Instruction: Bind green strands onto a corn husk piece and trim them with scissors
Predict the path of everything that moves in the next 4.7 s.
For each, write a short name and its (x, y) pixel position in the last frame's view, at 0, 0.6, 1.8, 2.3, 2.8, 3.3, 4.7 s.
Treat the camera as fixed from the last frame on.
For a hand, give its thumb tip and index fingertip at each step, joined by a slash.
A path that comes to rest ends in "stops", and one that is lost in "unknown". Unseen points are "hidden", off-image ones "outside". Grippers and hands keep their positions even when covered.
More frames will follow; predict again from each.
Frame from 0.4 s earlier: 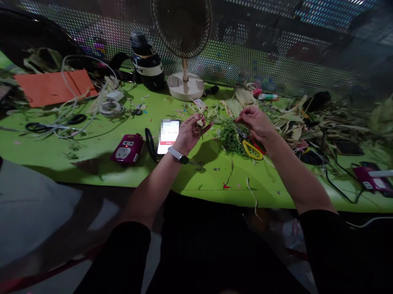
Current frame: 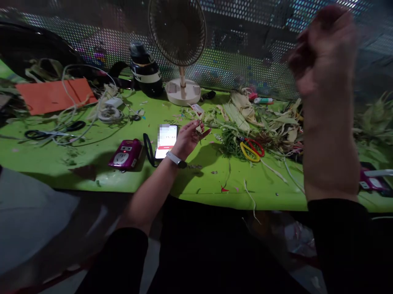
small pale corn husk piece: (200, 127) (204, 132) (210, 140) (214, 147) (210, 139) (214, 145) (221, 152)
thin green strand: hidden hidden (217, 128) (220, 138) (218, 130) (219, 137) (221, 140)
left hand: (200, 121)/(199, 124) (203, 124)/(202, 127) (213, 134)/(209, 134) (216, 142)/(215, 141) (209, 135)/(207, 134) (214, 140)/(212, 139) (223, 148)/(223, 148)

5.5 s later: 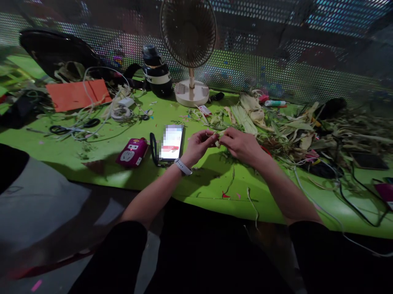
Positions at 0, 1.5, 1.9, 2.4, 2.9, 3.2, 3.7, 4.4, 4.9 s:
small pale corn husk piece: (217, 142) (223, 147) (224, 147) (226, 150) (217, 140) (222, 147) (224, 148) (218, 142) (223, 152)
thin green strand: (219, 136) hidden hidden (225, 141) hidden hidden hidden hidden (225, 142)
left hand: (220, 137)/(217, 137) (228, 147)/(224, 143) (228, 146)/(223, 142) (225, 146)/(221, 142) (220, 137)/(213, 136) (225, 144)/(219, 143) (228, 149)/(222, 145) (220, 137)/(215, 137) (226, 149)/(220, 146)
right hand: (228, 143)/(221, 145) (221, 132)/(220, 134) (221, 131)/(221, 135) (219, 134)/(224, 138) (222, 139)/(218, 138) (222, 138)/(218, 137) (220, 134)/(224, 138) (225, 142)/(220, 144) (223, 138)/(226, 141)

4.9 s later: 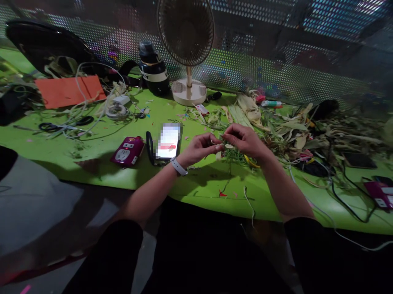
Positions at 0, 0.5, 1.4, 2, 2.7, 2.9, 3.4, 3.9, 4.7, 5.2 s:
small pale corn husk piece: (220, 151) (213, 139) (212, 137) (208, 137) (210, 139) (214, 139) (221, 150) (224, 158) (223, 161) (225, 161)
thin green strand: (222, 141) (216, 137) (215, 132) (212, 134) (216, 133) (218, 133) (221, 144) hidden hidden hidden
left hand: (223, 148)/(217, 145) (215, 135)/(210, 134) (211, 132)/(208, 128) (209, 129)/(212, 126) (210, 132)/(207, 130) (212, 137)/(211, 130) (220, 153)/(219, 147) (221, 165)/(224, 165) (220, 166)/(222, 163) (223, 164)/(224, 165)
right hand: (220, 137)/(223, 140) (218, 142)/(218, 144) (215, 134)/(218, 138) (215, 141)/(207, 135) (220, 134)/(220, 136) (222, 135)/(222, 135) (226, 145)/(224, 147) (227, 165)/(223, 166) (227, 165)/(222, 165) (231, 166)/(226, 167)

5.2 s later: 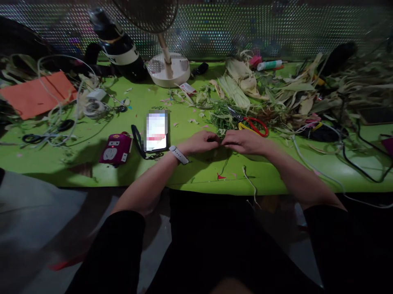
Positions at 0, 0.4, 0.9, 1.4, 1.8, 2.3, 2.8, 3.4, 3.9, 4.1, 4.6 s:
right hand: (226, 147)/(221, 148) (226, 146)/(222, 148) (227, 148)/(223, 151) (228, 147)/(222, 150) (224, 145)/(222, 146) (223, 141)/(220, 141) (225, 144)/(221, 142) (225, 147)/(221, 143) (222, 144)/(221, 140) (222, 146)/(220, 144) (223, 146)/(220, 146)

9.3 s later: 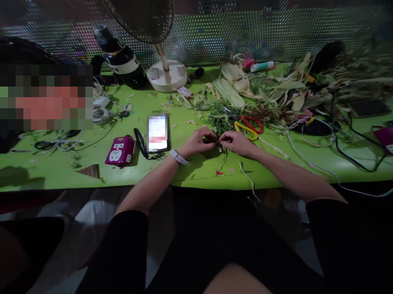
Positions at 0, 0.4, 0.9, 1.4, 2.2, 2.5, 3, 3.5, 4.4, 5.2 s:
left hand: (216, 145)/(217, 142) (215, 144)/(216, 144) (214, 142)/(216, 142) (216, 147)/(215, 149) (215, 147)/(215, 146) (215, 147)/(214, 147) (212, 146)/(212, 148) (206, 146)/(206, 148) (213, 148)/(212, 147) (214, 142)/(209, 144)

